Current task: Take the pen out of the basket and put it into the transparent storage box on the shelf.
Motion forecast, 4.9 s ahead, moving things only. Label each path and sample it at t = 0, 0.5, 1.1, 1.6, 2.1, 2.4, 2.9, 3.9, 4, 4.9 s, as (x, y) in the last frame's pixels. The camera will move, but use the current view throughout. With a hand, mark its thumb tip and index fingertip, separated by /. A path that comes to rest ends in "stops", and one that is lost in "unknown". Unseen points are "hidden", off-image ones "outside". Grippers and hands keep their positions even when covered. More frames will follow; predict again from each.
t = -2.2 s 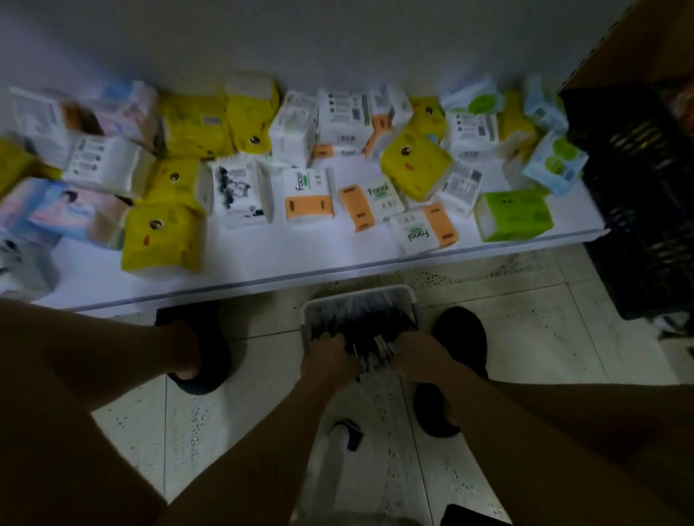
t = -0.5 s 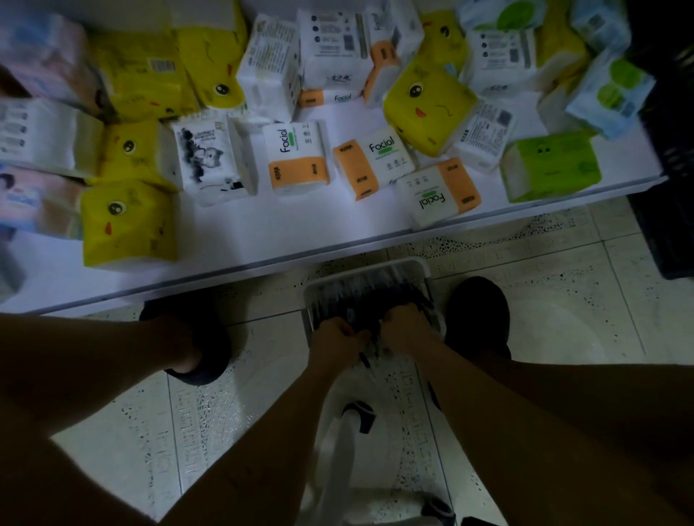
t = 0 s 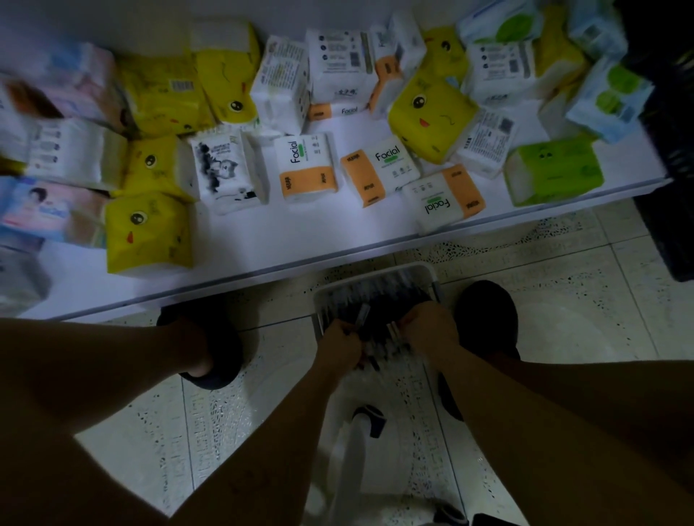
black pen with clear cap: (358, 323) (374, 340) (311, 315) hidden hidden hidden hidden hidden hidden hidden
black pen with cream end: hidden (410, 324) (379, 256) hidden hidden hidden hidden hidden hidden hidden
left hand: (358, 332)/(357, 336) (384, 325)/(384, 348) (336, 265)/(335, 282) unknown
right hand: (405, 324)/(406, 336) (421, 331)/(419, 347) (382, 267)/(373, 255) unknown

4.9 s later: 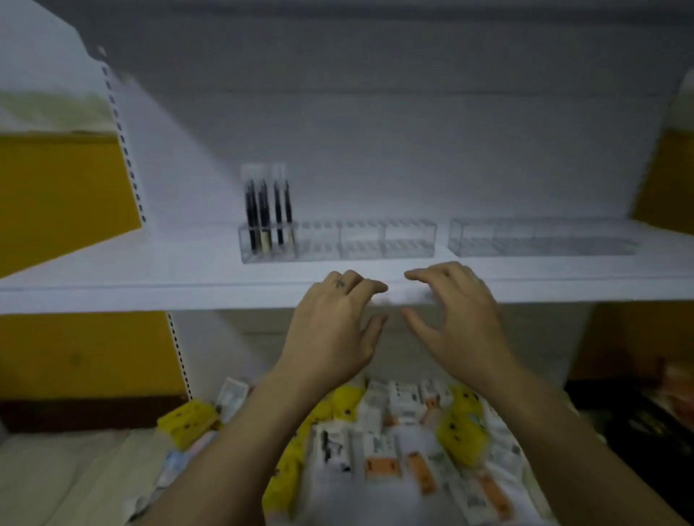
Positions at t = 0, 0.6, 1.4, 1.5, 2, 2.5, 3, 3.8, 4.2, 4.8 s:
black pen with clear cap: hidden hidden hidden hidden outside outside outside (376, 314) (315, 236) (271, 171)
black pen with cream end: hidden hidden hidden hidden hidden outside outside (413, 324) (365, 251) (296, 175)
left hand: (383, 316)/(382, 292) outside/(443, 523) outside outside outside outside outside (379, 312)/(382, 307) (319, 186)/(317, 152) (279, 133)/(276, 108)
right hand: (403, 309)/(406, 275) outside/(468, 518) outside outside outside outside outside (407, 325)/(392, 324) (358, 203)/(349, 197) (295, 139)/(301, 112)

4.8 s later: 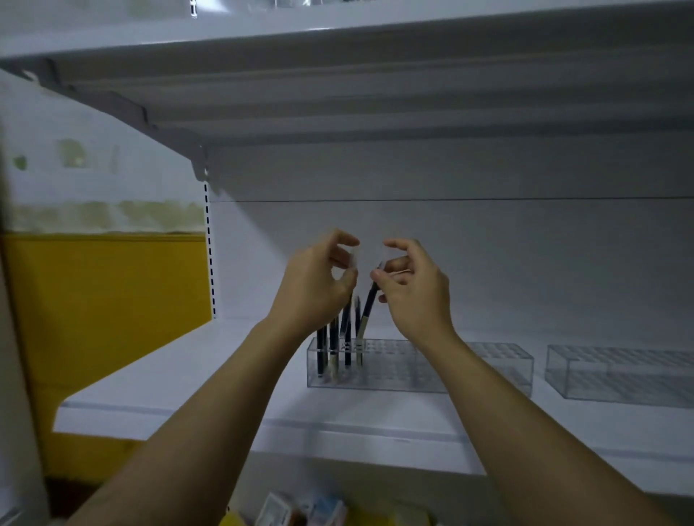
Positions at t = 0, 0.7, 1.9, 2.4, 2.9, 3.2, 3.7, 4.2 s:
black pen with clear cap: (348, 298) (347, 325) (348, 331) stops
black pen with cream end: (371, 298) (358, 328) stops
left hand: (360, 264)/(358, 240) (348, 281)/(348, 273) (461, 431)/(455, 391) outside outside outside outside outside
right hand: (375, 266)/(382, 241) (364, 313)/(351, 270) (475, 443)/(476, 373) outside outside outside outside outside

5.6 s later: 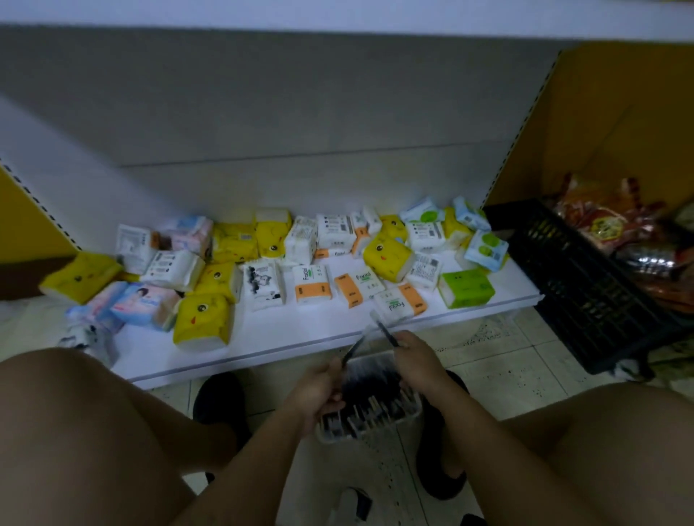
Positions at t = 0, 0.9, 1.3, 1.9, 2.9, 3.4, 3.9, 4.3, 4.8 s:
black pen with cream end: (351, 352) (294, 82) outside outside outside outside outside stops
black pen with clear cap: (389, 336) (377, 111) outside outside outside outside outside stops
left hand: (337, 362)/(351, 373) (290, 61)/(310, 93) outside outside outside outside outside outside (315, 134)/(312, 101)
right hand: (394, 346)/(385, 340) (369, 105)/(357, 103) outside outside outside outside outside outside (344, 133)/(348, 80)

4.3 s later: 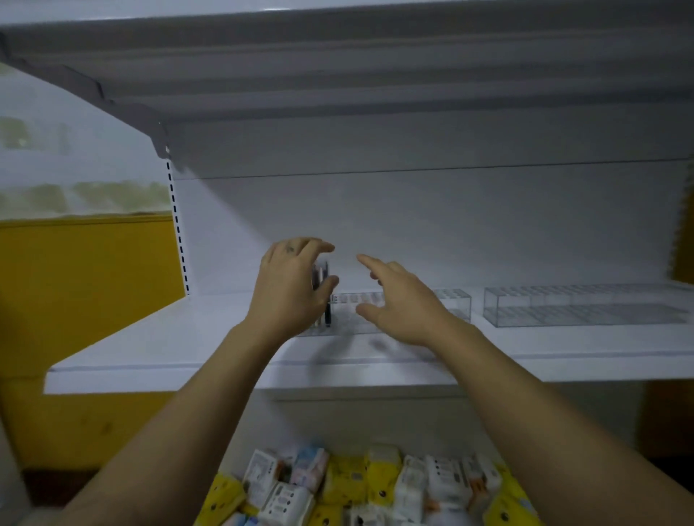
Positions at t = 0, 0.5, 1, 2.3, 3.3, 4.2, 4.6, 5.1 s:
black pen with clear cap: hidden hidden hidden hidden outside outside (450, 488) (411, 360)
black pen with cream end: hidden hidden hidden hidden outside outside (501, 511) (444, 359)
left hand: (337, 274)/(331, 245) (466, 465)/(459, 432) outside outside outside outside (451, 458)/(458, 459) (405, 299)/(408, 278)
right hand: (355, 300)/(358, 246) (485, 460)/(482, 414) outside outside outside outside (484, 460)/(476, 470) (430, 310)/(437, 264)

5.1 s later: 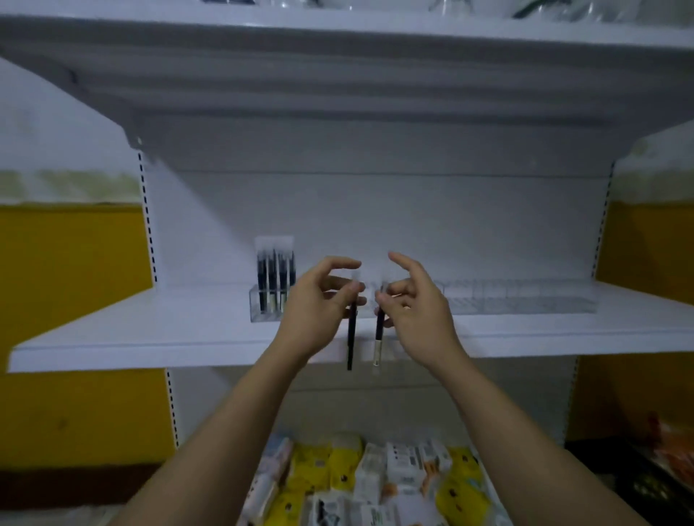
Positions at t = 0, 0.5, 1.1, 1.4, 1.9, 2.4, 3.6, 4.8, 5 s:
black pen with clear cap: (352, 322) (305, 220) (305, 230) (300, 237) (303, 255) (303, 255) hidden hidden hidden
black pen with cream end: (380, 323) (329, 237) (320, 234) (317, 236) (312, 255) (312, 255) hidden hidden hidden
left hand: (357, 281)/(360, 264) (313, 199)/(313, 187) (312, 212)/(311, 204) (305, 218)/(303, 211) (306, 234)/(304, 227) (347, 289)/(346, 262) outside outside outside
right hand: (379, 292)/(386, 253) (334, 228)/(337, 202) (325, 227)/(328, 205) (319, 232)/(322, 210) (316, 266)/(310, 222) (353, 294)/(355, 253) outside outside outside

